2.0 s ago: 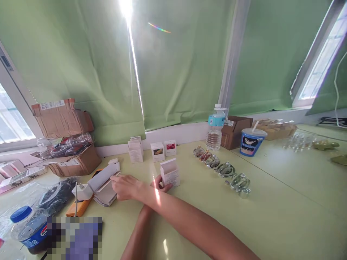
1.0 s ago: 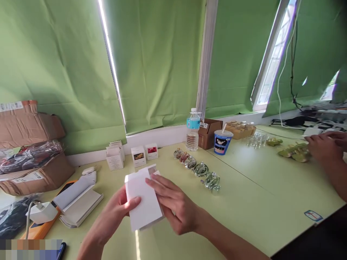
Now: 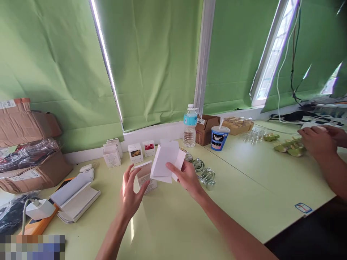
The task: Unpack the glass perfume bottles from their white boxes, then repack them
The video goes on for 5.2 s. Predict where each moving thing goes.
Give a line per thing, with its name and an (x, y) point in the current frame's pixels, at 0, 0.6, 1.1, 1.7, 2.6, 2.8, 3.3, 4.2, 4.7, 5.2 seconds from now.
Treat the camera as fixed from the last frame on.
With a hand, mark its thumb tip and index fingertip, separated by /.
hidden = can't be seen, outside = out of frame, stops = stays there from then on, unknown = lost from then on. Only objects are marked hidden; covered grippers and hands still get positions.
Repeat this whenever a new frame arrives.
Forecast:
white perfume box with green picture: (145, 177) (159, 191) (159, 191) (159, 190) (148, 179) stops
white cardboard insert: (167, 161) (157, 165) (158, 169) (156, 173) hidden hidden hidden hidden hidden hidden
green-tinted glass perfume bottle: (207, 176) (207, 176) (207, 176) (207, 176) (207, 176) (207, 176) (192, 187) (168, 201) (165, 203) (165, 202)
left hand: (146, 181)/(142, 171) (153, 190)/(151, 181) (152, 189)/(147, 184) (152, 189)/(147, 177) (146, 184)/(135, 167) (145, 183)/(131, 167) (173, 208)/(169, 190) (168, 206)/(167, 198) stops
right hand: (168, 165)/(167, 162) (159, 169)/(157, 163) (161, 173)/(159, 168) (161, 171)/(161, 158) (188, 170)/(185, 158) (206, 172)/(214, 161) (189, 188)/(193, 181) (206, 182)/(202, 179) (168, 194)/(163, 194) (169, 193)/(164, 202)

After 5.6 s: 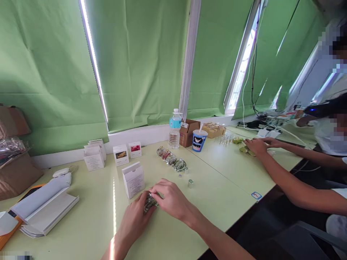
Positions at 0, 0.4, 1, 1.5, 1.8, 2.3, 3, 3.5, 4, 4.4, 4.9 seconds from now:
white perfume box with green picture: (133, 181) (133, 181) (133, 181) (133, 181) (133, 181) (135, 179) (138, 187) (139, 188) (137, 184) (138, 183) (139, 186)
green-tinted glass perfume bottle: (150, 202) (149, 203) (153, 199) (149, 203) (150, 200) (149, 199) (137, 173) (135, 179) hidden hidden hidden
small shiny perfume cap: (190, 183) (190, 183) (189, 183) (169, 187) (152, 191) (154, 191) (145, 166) hidden hidden hidden hidden
left hand: (152, 206)/(153, 198) (152, 205)/(152, 200) (152, 205)/(151, 199) (152, 206)/(153, 195) (153, 206)/(154, 196) (132, 182)/(130, 172) (133, 186)/(132, 185) (134, 187)/(134, 178) (132, 188)/(134, 177) (134, 186)/(137, 174) (132, 180)/(132, 175)
right hand: (154, 193)/(151, 198) (153, 193)/(152, 198) (186, 184)/(183, 182) (152, 194)/(144, 191) (153, 201)/(148, 185) (151, 205)/(155, 199) (141, 178)/(141, 172) (134, 181)/(137, 181) unknown

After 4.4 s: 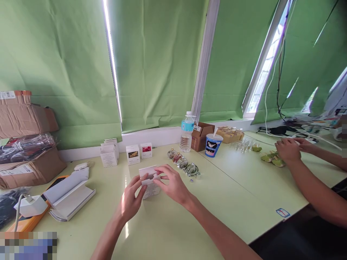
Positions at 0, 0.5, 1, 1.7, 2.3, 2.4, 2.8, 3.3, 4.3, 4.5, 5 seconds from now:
white perfume box with green picture: (150, 183) (151, 186) (151, 186) (156, 188) (145, 153) stops
white perfume box with dark picture: (109, 157) (109, 157) (109, 157) (109, 157) (109, 157) (109, 157) (105, 156) (131, 164) (159, 170) stops
white cardboard insert: hidden hidden hidden hidden hidden hidden hidden (71, 185) (141, 181) (158, 180) (164, 167)
stack of flat white inserts: (69, 196) (69, 196) (69, 196) (69, 196) (69, 196) (69, 196) (69, 196) (64, 188) (82, 193) stops
left hand: (146, 186)/(149, 175) (145, 180)/(144, 175) (147, 184)/(148, 179) (136, 180)/(138, 183) (140, 187)/(143, 191) (141, 187)/(143, 191) (114, 177)/(120, 180) (87, 190)/(84, 192) unknown
right hand: (156, 181)/(153, 172) (157, 180)/(154, 172) (157, 180)/(153, 175) (157, 184)/(152, 176) (148, 151)/(144, 147) (147, 151)/(143, 146) (108, 163)/(107, 161) (139, 167)/(135, 172) (151, 210)/(148, 179) (158, 189)/(155, 182) (168, 169)/(166, 165)

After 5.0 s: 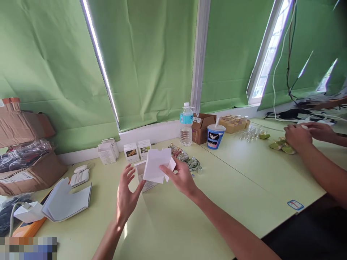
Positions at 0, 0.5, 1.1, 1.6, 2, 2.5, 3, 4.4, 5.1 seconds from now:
white perfume box with dark picture: (143, 177) (153, 188) (153, 187) (150, 181) (140, 176) stops
white cardboard insert: (158, 165) (155, 160) (152, 167) (147, 171) hidden hidden hidden hidden hidden
green-tinted glass perfume bottle: (193, 164) (193, 164) (193, 164) (193, 164) (193, 164) (162, 188) (156, 194) stops
small shiny perfume cap: hidden hidden hidden hidden hidden (204, 175) hidden hidden (172, 182)
left hand: (144, 181)/(135, 168) (146, 185)/(142, 177) (146, 186)/(145, 179) (143, 183)/(135, 167) (137, 178)/(125, 162) (161, 196)/(155, 180) (158, 198)/(156, 191) stops
right hand: (162, 167)/(161, 163) (158, 160)/(157, 156) (156, 167)/(157, 150) (154, 181)/(153, 175) (194, 165)/(193, 159) (175, 177)/(170, 169) (194, 180)/(191, 184) (184, 172)/(180, 166) (168, 181)/(163, 183)

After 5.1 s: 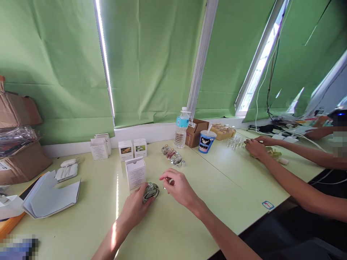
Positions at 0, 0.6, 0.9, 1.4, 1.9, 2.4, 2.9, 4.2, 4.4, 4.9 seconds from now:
white perfume box with dark picture: (136, 173) (136, 173) (136, 173) (136, 173) (136, 173) (136, 173) (136, 173) (136, 172) (136, 171) (141, 180)
green-tinted glass perfume bottle: (151, 191) (149, 193) (149, 193) (150, 193) (150, 192) (147, 196) (144, 194) (147, 192) (146, 176) (143, 164)
small shiny perfume cap: (168, 181) (159, 186) (158, 185) (155, 181) (158, 184) hidden hidden (153, 184) (154, 168) (149, 157)
left hand: (151, 198)/(150, 189) (151, 197)/(153, 190) (151, 197)/(153, 190) (150, 198)/(151, 192) (150, 198)/(151, 191) (150, 197)/(150, 194) (150, 198)/(154, 185) (136, 172)/(134, 164) (134, 173)/(134, 163) (137, 177)/(136, 174)
right hand: (165, 179)/(159, 181) (150, 183)/(149, 187) (150, 185)/(148, 187) (151, 190)/(153, 186) (150, 190)/(151, 178) (143, 181)/(140, 183) (152, 192)/(141, 179) (148, 196)/(152, 192) (146, 180)/(148, 176) (143, 168)/(143, 157)

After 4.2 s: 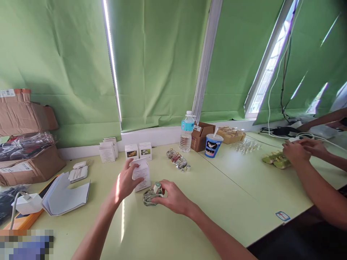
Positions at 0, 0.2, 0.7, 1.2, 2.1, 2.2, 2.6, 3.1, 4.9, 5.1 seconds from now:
white perfume box with dark picture: (142, 176) (142, 174) (146, 184) (146, 182) (147, 182) (147, 184) (146, 186) (147, 187) (133, 158) (133, 158)
white perfume box with open flap: (107, 152) (107, 152) (107, 152) (107, 152) (107, 152) (107, 152) (107, 152) (107, 152) (125, 172) (135, 181)
stack of flat white inserts: (65, 195) (65, 195) (65, 195) (65, 195) (65, 195) (65, 195) (65, 195) (65, 195) (58, 192) (68, 185)
green-tinted glass perfume bottle: (152, 196) (151, 180) (148, 167) hidden hidden hidden hidden hidden hidden hidden
small shiny perfume cap: (157, 188) (158, 171) (154, 161) hidden hidden hidden hidden hidden hidden hidden
left hand: (141, 175)/(140, 167) (140, 176)/(139, 167) (142, 180)/(141, 177) (142, 180)/(143, 168) (143, 174)/(139, 165) (144, 177)/(145, 170) (144, 177)/(147, 172) (146, 182)/(149, 175) (85, 192)/(87, 194) (88, 185)/(89, 188)
right hand: (152, 199)/(156, 195) (150, 184)/(152, 179) (148, 171)/(148, 161) (148, 177)/(145, 167) (155, 174)/(154, 159) (152, 179)/(149, 166) (152, 174)/(147, 170) (153, 177)/(147, 172) (131, 177)/(127, 182) (146, 186)/(143, 192)

